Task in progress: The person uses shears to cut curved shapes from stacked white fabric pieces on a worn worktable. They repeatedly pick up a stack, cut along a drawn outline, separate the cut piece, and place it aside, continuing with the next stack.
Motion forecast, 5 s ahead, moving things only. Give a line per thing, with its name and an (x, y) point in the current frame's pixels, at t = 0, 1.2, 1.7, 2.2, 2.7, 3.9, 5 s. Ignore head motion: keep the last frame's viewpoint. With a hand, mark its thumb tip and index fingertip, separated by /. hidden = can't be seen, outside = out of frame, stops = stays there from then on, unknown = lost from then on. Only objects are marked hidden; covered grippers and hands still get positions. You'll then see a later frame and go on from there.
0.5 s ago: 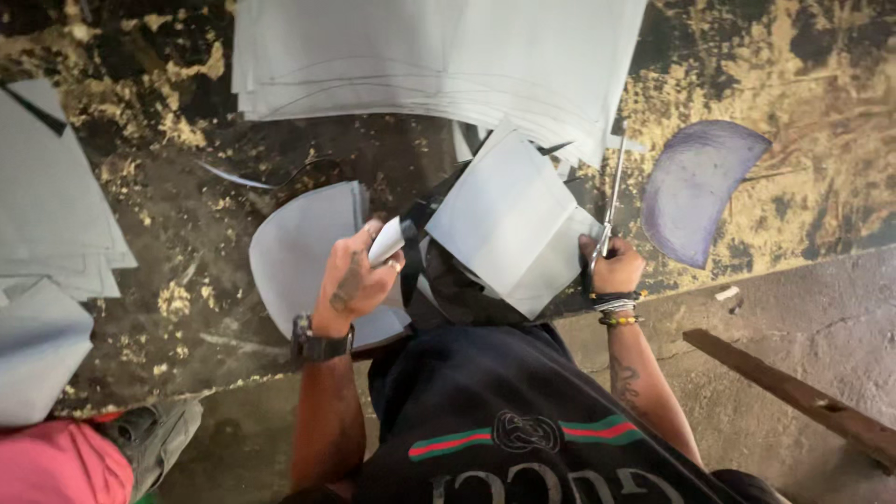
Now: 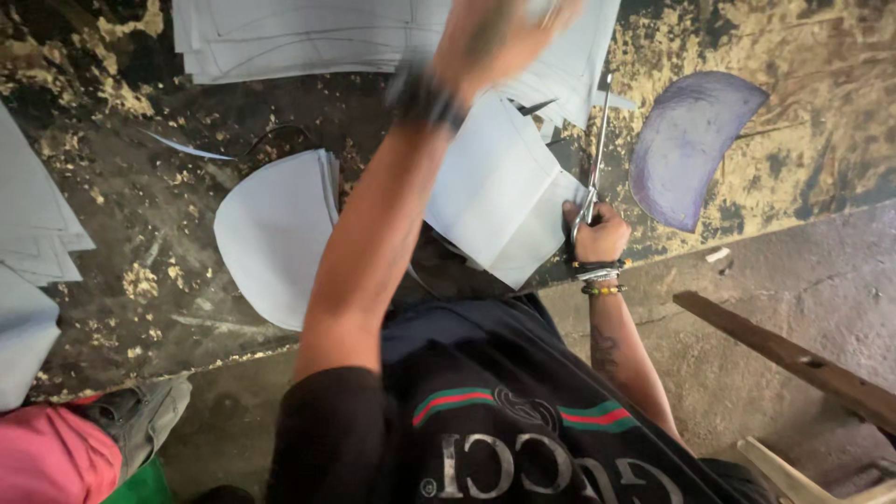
metal shears: (594, 179) (594, 178) (503, 276) (462, 241) (442, 247) (464, 247) (494, 210)
white fabric sheet with drawn outline: (501, 193) (401, 146) (409, 141) (392, 130) (379, 152) (402, 170) (342, 191)
left hand: (526, 92)/(532, 13) (371, 174)/(310, 175) (400, 162)/(399, 137) (398, 186)/(361, 165) (417, 230)/(353, 214) (431, 256)/(383, 234) (387, 275)/(343, 226)
right hand: (567, 205)/(584, 223) (567, 208)/(584, 222) (520, 315)/(515, 303) (485, 313)/(457, 278) (440, 314)/(452, 310) (451, 293)/(451, 291) (527, 277)/(491, 277)

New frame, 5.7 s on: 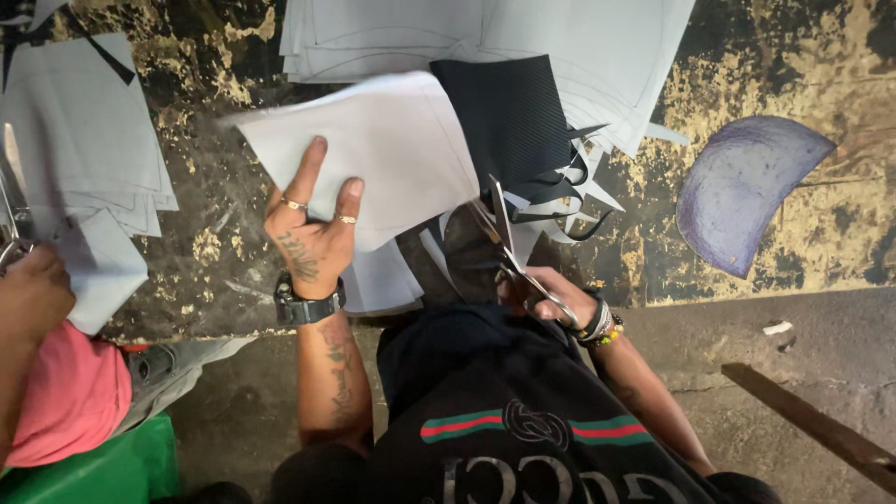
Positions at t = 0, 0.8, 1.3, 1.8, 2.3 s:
metal shears: (510, 255) (510, 244) (505, 242) (504, 239) (502, 232)
white fabric sheet with drawn outline: (371, 154) (380, 169) (386, 171) (406, 184) (420, 183)
left hand: (357, 178)/(315, 136) (369, 191)/(331, 154) (373, 193)/(337, 159) (392, 207)/(359, 170) (403, 216)/(373, 181)
right hand: (544, 313)/(502, 292) (518, 305)/(511, 281) (500, 298)/(514, 294) (491, 292)/(511, 292) (483, 282)/(501, 290)

